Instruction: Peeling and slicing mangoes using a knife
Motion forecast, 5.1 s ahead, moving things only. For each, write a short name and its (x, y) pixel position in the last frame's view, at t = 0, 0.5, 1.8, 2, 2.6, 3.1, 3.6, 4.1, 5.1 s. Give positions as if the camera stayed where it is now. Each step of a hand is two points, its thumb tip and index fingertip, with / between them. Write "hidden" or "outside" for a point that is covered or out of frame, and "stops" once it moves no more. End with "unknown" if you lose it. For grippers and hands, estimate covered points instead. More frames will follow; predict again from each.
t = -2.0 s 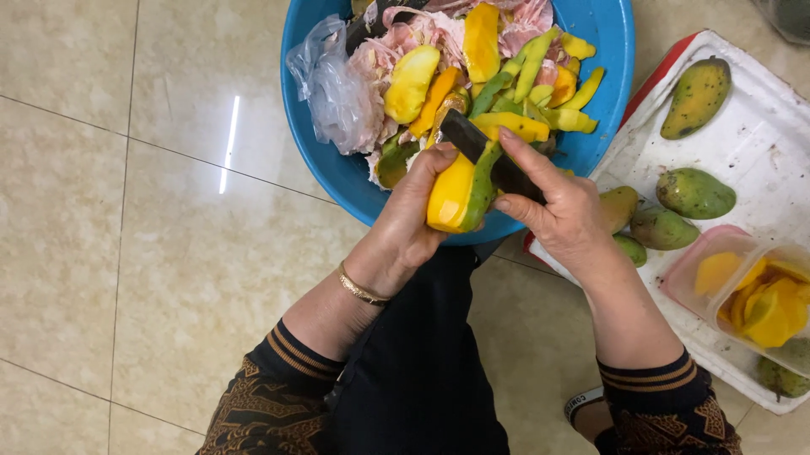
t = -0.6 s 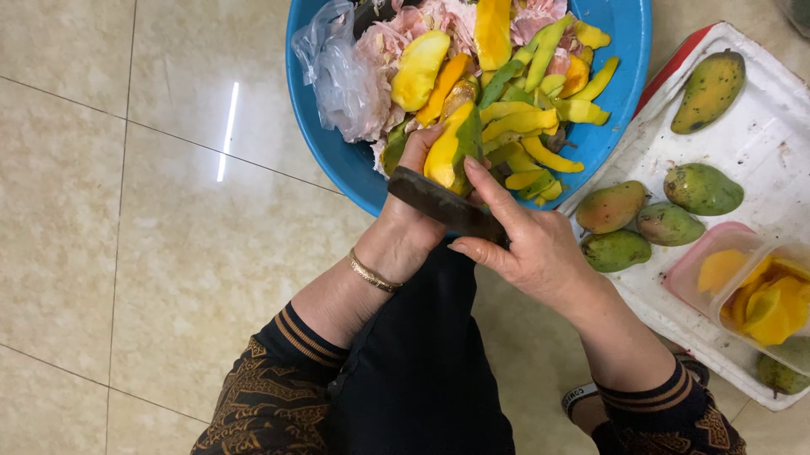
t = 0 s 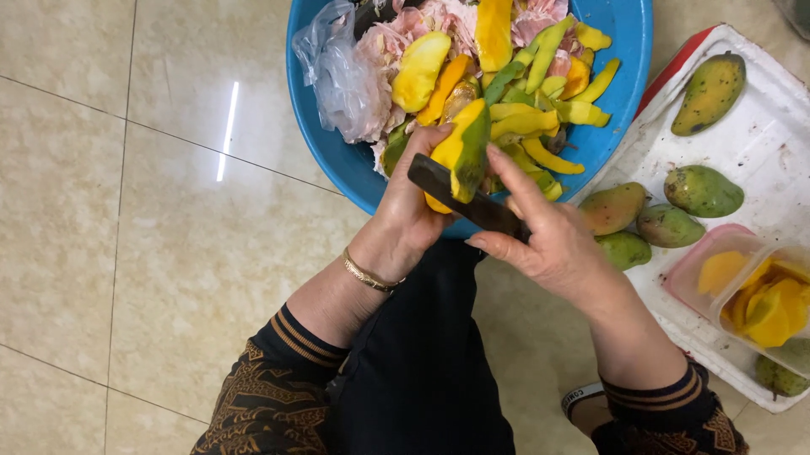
partly peeled mango: (458, 154) (462, 161) (463, 192) (465, 194) (459, 196) (439, 162) (446, 156) (452, 156) (460, 175)
dark knife with wooden handle: (487, 212) (499, 202) (503, 143) (513, 144) (529, 152) (480, 221) (480, 230) (479, 227) (504, 193)
left hand: (449, 128)/(474, 128) (453, 135)/(449, 138) (458, 159)/(475, 147) (462, 168)/(480, 150) (451, 171)/(482, 162) (429, 128)/(464, 137) (441, 124)/(469, 135) (446, 124)/(455, 121) (459, 142)/(465, 120)
right hand: (474, 239)/(490, 147) (493, 231)/(496, 152) (521, 193)/(516, 135) (528, 192)/(524, 132) (542, 139)/(522, 153) (482, 265)/(487, 167) (458, 258)/(470, 178) (459, 244)/(469, 167) (489, 220)/(498, 153)

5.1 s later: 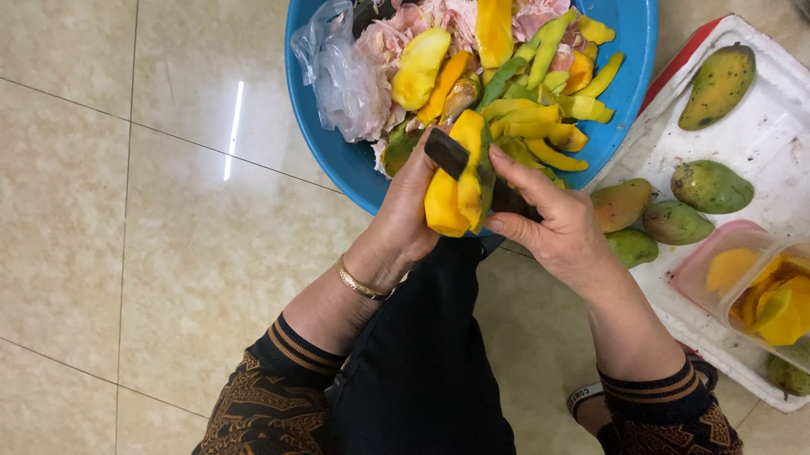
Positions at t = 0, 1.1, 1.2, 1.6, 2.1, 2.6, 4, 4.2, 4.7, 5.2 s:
partly peeled mango: (457, 174) (449, 184) (447, 183) (451, 177) (449, 139) (456, 147) (452, 142) (453, 142) (451, 140) (457, 158)
dark knife with wooden handle: (500, 192) (507, 160) (512, 160) (530, 169) (476, 231) (490, 210) (478, 225) (476, 225) (474, 207) (495, 187)
left hand: (455, 140)/(462, 118) (449, 154)/(474, 154) (449, 151)/(479, 155) (445, 145)/(481, 128) (437, 111)/(451, 72) (435, 116)/(464, 77) (441, 124)/(451, 89) (442, 125)/(444, 85) (439, 128)/(444, 88) (450, 136)/(458, 88)
right hand: (486, 220)/(494, 151) (515, 162)/(494, 156) (521, 157)/(497, 173) (546, 137)/(509, 175) (468, 257)/(478, 172) (481, 239)/(489, 158) (470, 249)/(487, 167) (466, 249)/(480, 172) (466, 234)/(484, 171) (489, 219)/(499, 152)

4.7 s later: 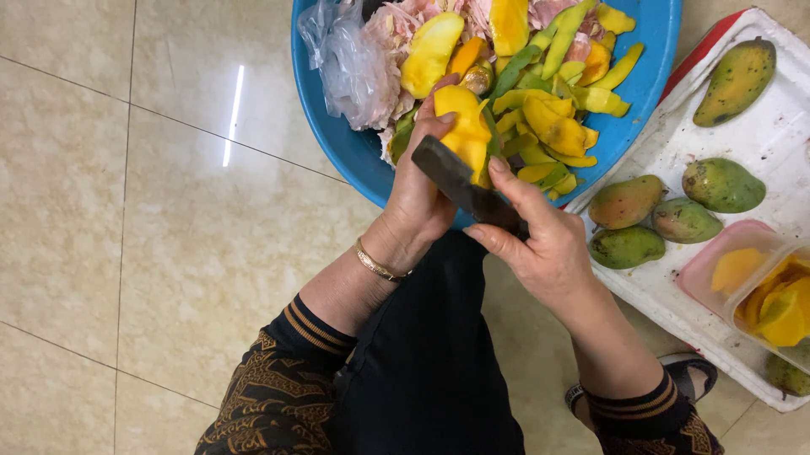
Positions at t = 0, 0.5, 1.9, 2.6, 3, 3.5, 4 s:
partly peeled mango: (464, 134) (470, 153) (447, 177) (449, 148) (454, 148) (451, 166) (449, 176)
dark knife with wooden handle: (486, 205) (509, 184) (528, 174) (471, 220) (468, 210) (489, 190) (494, 172)
left hand: (454, 121)/(459, 79) (464, 130)/(473, 79) (442, 136)/(498, 142) (435, 117)/(464, 105) (449, 125)/(462, 106) (452, 128)/(466, 106) (442, 135)/(479, 133)
right hand: (477, 232)/(498, 167) (501, 217)/(514, 148) (556, 122)/(525, 196) (453, 255)/(471, 168) (459, 231)/(466, 171) (472, 226)/(484, 162) (487, 206)/(490, 145)

